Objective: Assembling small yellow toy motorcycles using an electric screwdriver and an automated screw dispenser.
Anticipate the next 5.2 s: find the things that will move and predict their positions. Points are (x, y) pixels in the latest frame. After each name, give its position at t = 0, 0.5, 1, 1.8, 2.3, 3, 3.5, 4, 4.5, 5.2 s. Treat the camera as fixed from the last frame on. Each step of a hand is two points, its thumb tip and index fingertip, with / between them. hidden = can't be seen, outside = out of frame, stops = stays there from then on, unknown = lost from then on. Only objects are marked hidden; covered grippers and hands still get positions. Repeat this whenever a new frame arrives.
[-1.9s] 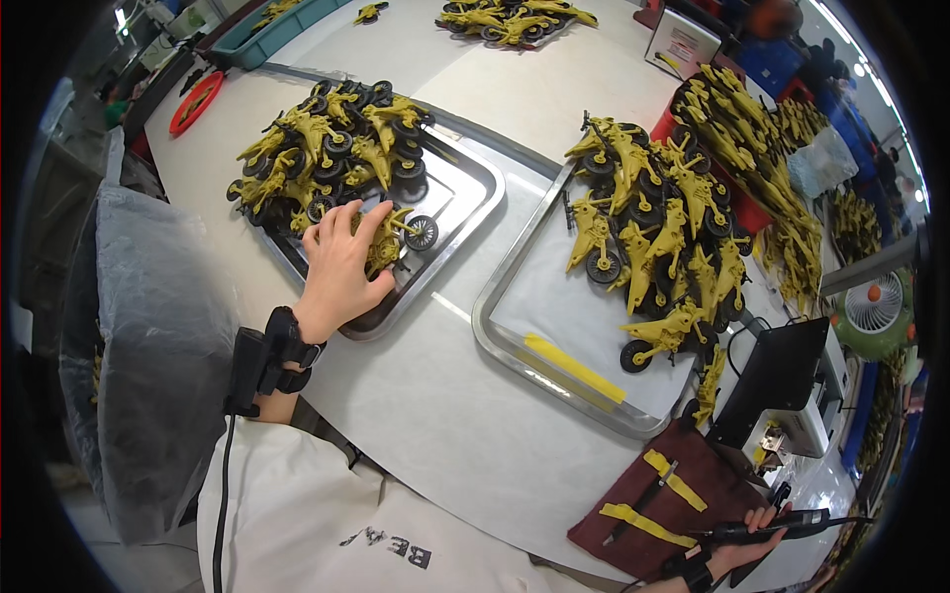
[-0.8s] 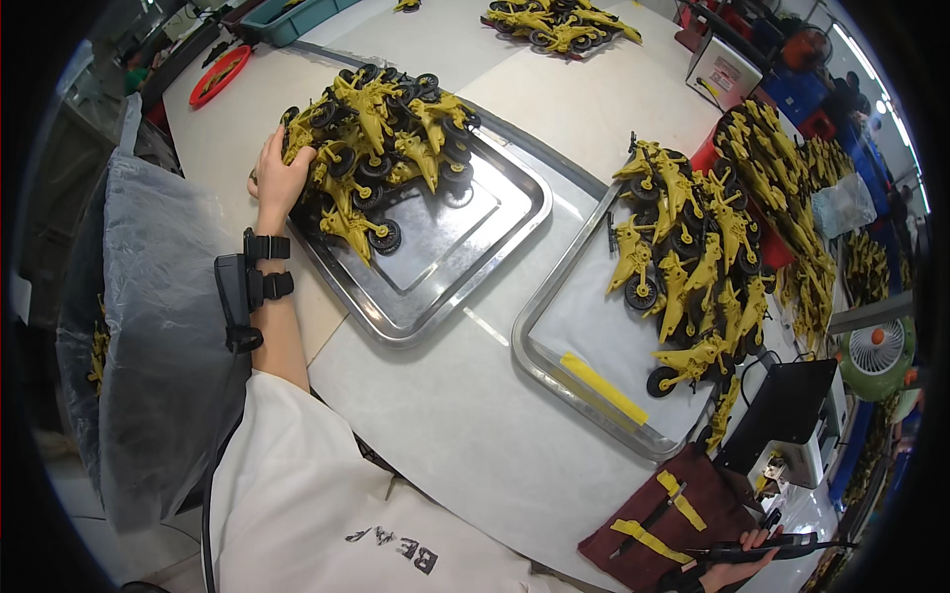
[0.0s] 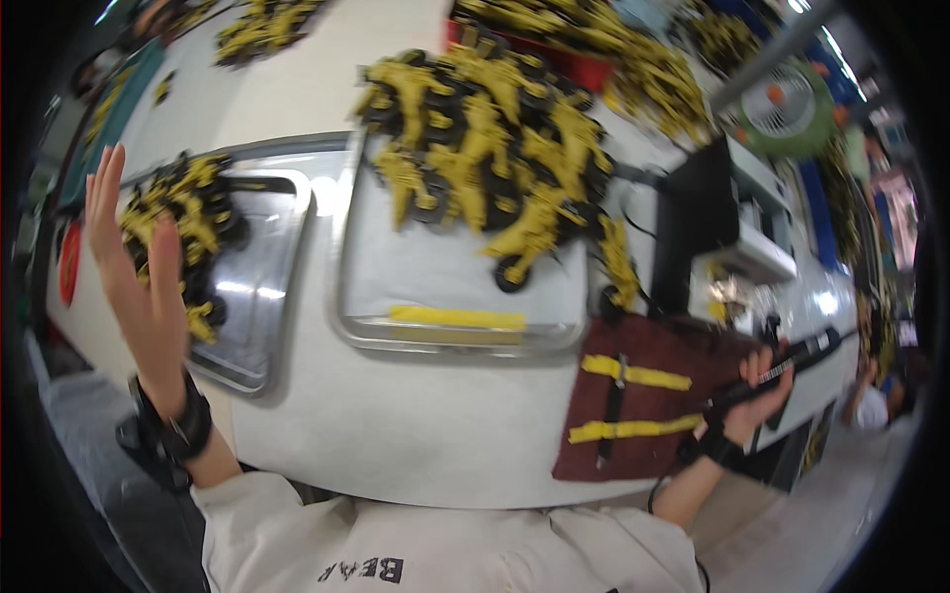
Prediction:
black electric screwdriver: (775, 371) (772, 366) (777, 363) (776, 377) (777, 379) (827, 425) (817, 304) (780, 443) (772, 429) (822, 325)
yellow toy motorcycle: (617, 267) (607, 270) (597, 273) (659, 414) (635, 395) (628, 401) stops
left hand: (187, 230)/(142, 164) (584, 300)/(666, 251) (582, 268)/(617, 248) (670, 408)/(663, 360) (618, 435)/(667, 360) (602, 442)/(649, 364) (610, 444)/(649, 364) (609, 451)/(651, 363) (607, 452)/(650, 366) (601, 451)/(651, 363)
right hand: (791, 365)/(782, 335) (784, 364)/(776, 331) (784, 359)/(778, 329) (784, 371)/(781, 344) (786, 373)/(782, 346) (840, 486)/(860, 382) (872, 325)/(835, 235) (785, 518)/(821, 370) (783, 490)/(800, 366) (867, 360)/(845, 264)

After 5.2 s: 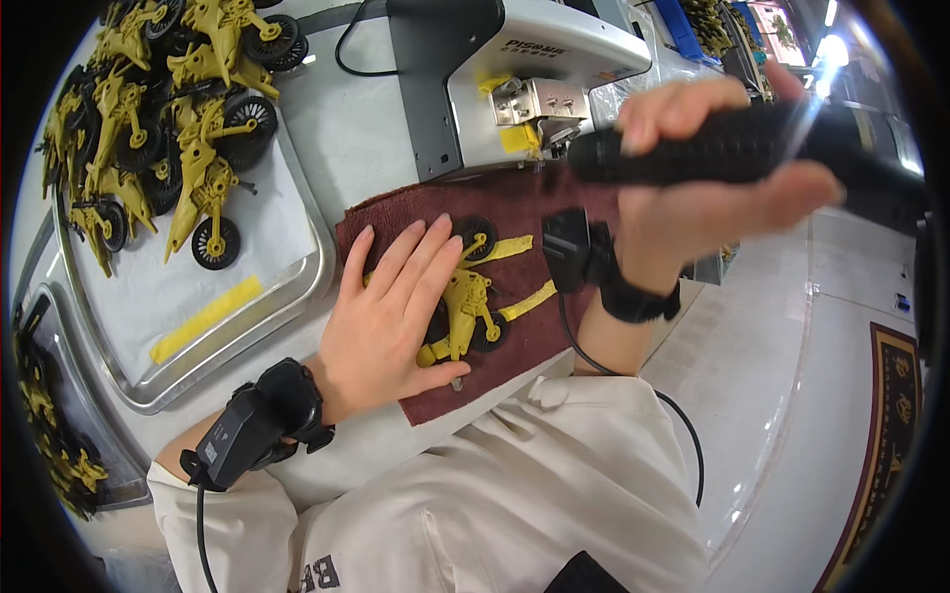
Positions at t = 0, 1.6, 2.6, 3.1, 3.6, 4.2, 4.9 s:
black electric screwdriver: (735, 148) (713, 287) (769, 243) (673, 418) (659, 399) (709, 384) (606, 409)
yellow toy motorcycle: (465, 301) (469, 309) (466, 308) (463, 293) (460, 294) (461, 277) (444, 271)
left hand: (453, 367)/(459, 246) (456, 372)/(465, 259) (452, 367)/(465, 259) (443, 348)/(462, 244) (443, 354)/(454, 244) (444, 338)/(448, 225) (429, 332)/(431, 220)
right hand: (843, 231)/(755, 52) (759, 372)/(742, 171) (815, 342)/(782, 132) (662, 506)/(740, 342) (638, 483)/(644, 345) (737, 479)/(810, 261) (614, 510)/(644, 347)

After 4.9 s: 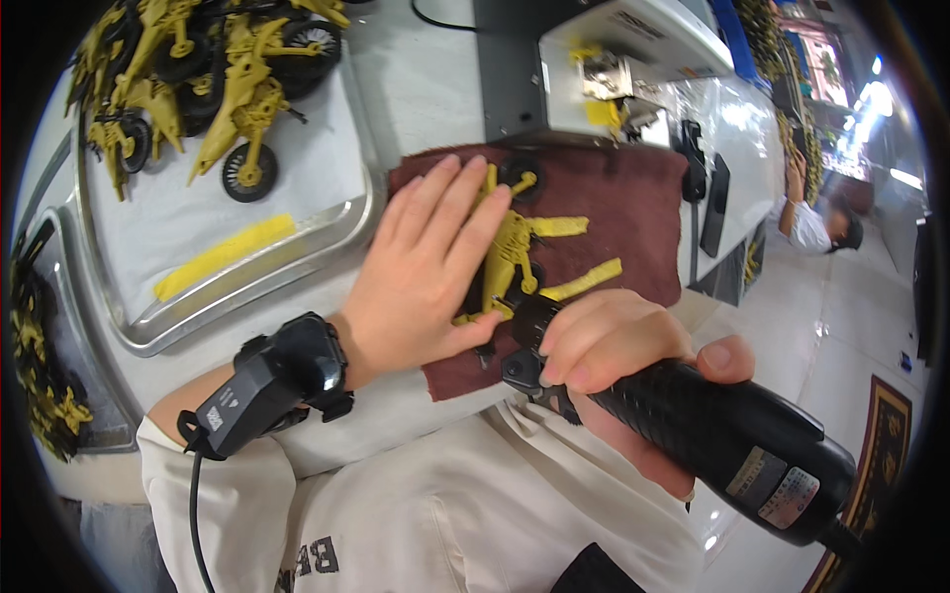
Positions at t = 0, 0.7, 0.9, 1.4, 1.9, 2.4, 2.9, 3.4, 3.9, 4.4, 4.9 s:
black electric screwdriver: (683, 415) (736, 248) (744, 256) (789, 297) (820, 311) (755, 327) (740, 328) (818, 215) (768, 304) (825, 170) (782, 267)
yellow toy motorcycle: (506, 248) (76, 366) (76, 410) stops
yellow toy motorcycle: (248, 102) (248, 102) (248, 102) (293, 123) (519, 268) (524, 263) (521, 260) (520, 260) (522, 270) (524, 261) (521, 261)
left hand: (476, 311)/(505, 190) (110, 389)/(37, 371) unknown
right hand: (662, 521)/(742, 355) (765, 250)/(762, 203) (787, 282)/(765, 200) (830, 393)/(852, 238) (844, 440)/(881, 218) (788, 454)/(818, 230) (755, 453)/(764, 263) (886, 369)/(875, 162) (776, 448)/(767, 198) (899, 321)/(860, 104) (823, 382)/(799, 156)

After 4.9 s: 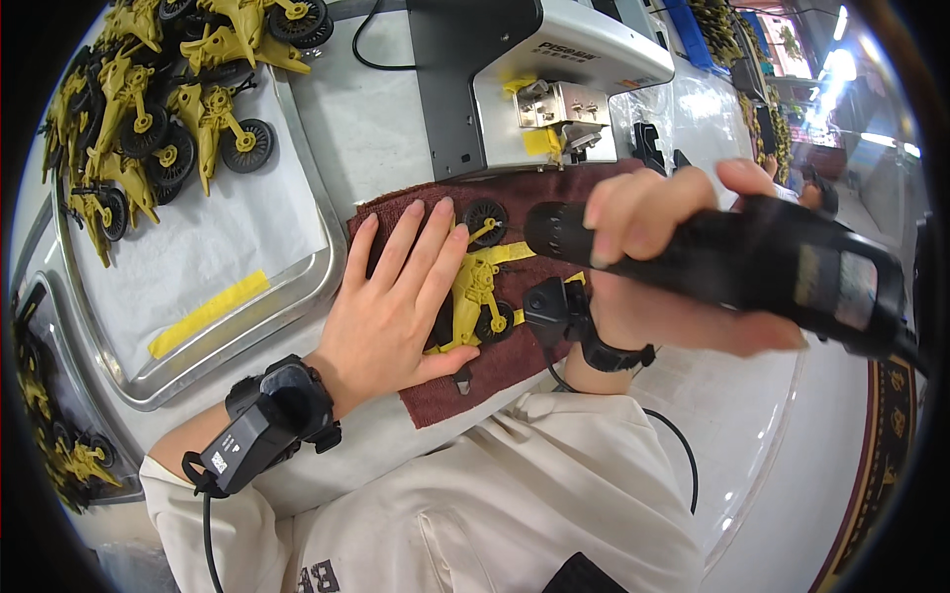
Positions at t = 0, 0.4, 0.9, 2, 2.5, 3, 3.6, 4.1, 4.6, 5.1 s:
black electric screwdriver: (720, 259) (713, 255) (751, 325) (787, 263) (684, 422) (646, 440) (688, 231) (694, 266) (705, 276) (746, 267)
yellow toy motorcycle: (470, 284) (469, 284) (470, 279) hidden (473, 279) (477, 282) (456, 345) hidden hidden hidden
yellow toy motorcycle: (246, 13) (246, 13) (246, 13) (246, 13) (246, 13) (246, 13) (246, 13) (246, 13) (323, 51) (470, 290)
right hand: (785, 368)/(725, 142) (768, 356)/(701, 148) (798, 431)/(803, 232) (844, 418)/(880, 200) (722, 523)/(793, 364) (650, 530)/(653, 385) (744, 255)/(704, 178) (754, 307)/(703, 201) (751, 324)/(708, 213) (791, 365)/(778, 190)

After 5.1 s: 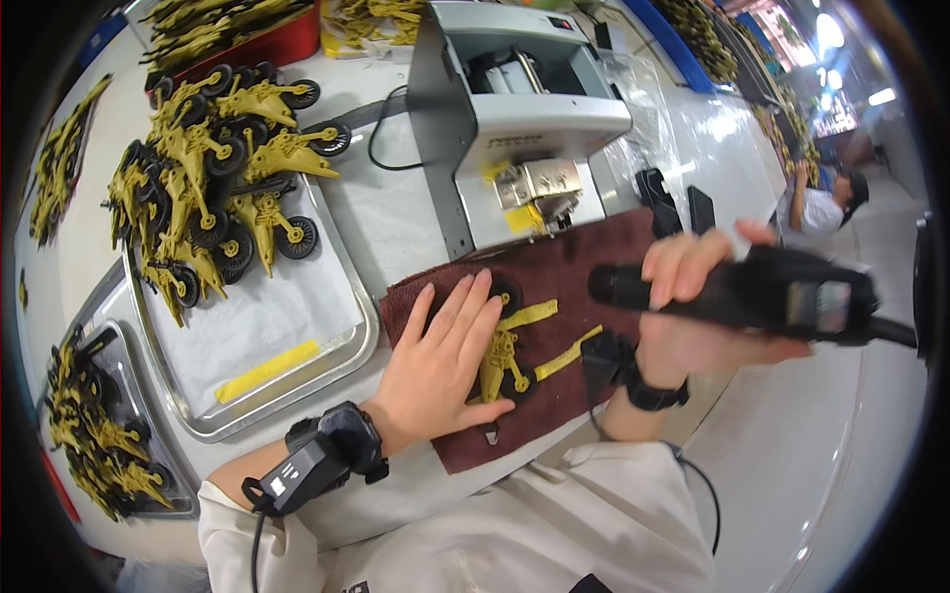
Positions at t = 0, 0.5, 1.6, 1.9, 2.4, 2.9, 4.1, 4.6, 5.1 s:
black electric screwdriver: (735, 294) (734, 207) (743, 331) (740, 250) (651, 374) (650, 375) (641, 362) (647, 356) (649, 354)
left hand: (509, 403)/(496, 301) (493, 408)/(485, 309) (493, 406)/(491, 320) (492, 404)/(491, 321) (491, 400)/(481, 289) (495, 404)/(474, 290) (475, 370)/(467, 353) stops
right hand: (804, 380)/(750, 207) (855, 291)/(710, 99) (821, 450)/(811, 219) (845, 371)/(751, 123) (734, 481)/(640, 306) (748, 493)/(671, 315) (770, 427)/(691, 296) (776, 414)/(687, 283) (775, 412)/(694, 273)

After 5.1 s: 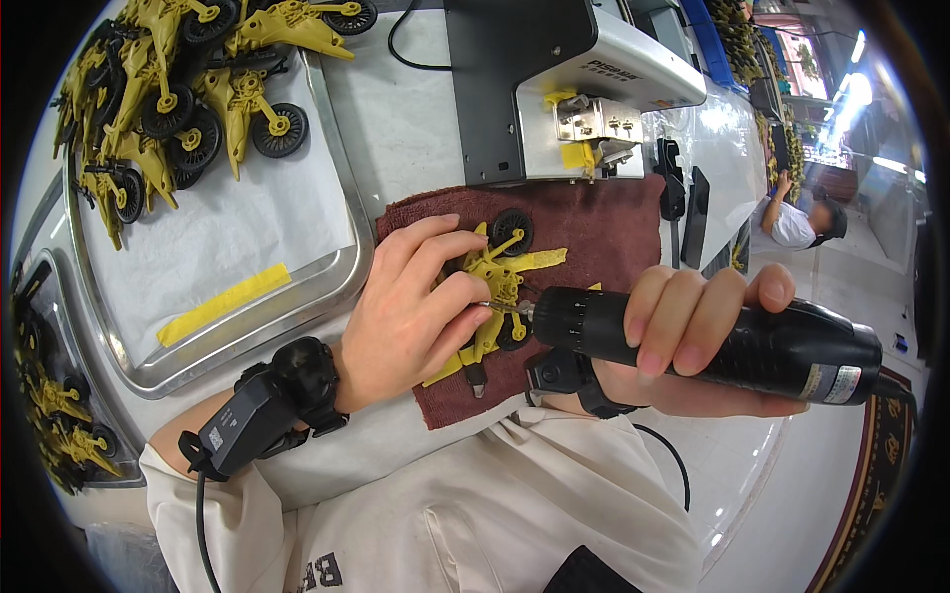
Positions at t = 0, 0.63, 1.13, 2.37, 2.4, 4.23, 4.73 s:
black electric screwdriver: (710, 338) (710, 331) (707, 328) (758, 345) (771, 335) (723, 291) (739, 279)
left hand: (477, 313)/(478, 294) (477, 312)/(490, 294) (478, 317)/(491, 290) (481, 357)/(478, 285) (482, 358)/(480, 281) (476, 360)/(477, 240) (477, 361)/(499, 256)
right hand: (801, 415)/(785, 277) (804, 399)/(785, 269) (802, 394)/(780, 264) (809, 482)/(843, 300) (820, 481)/(861, 289) (793, 428)/(785, 231) (821, 405)/(814, 195)

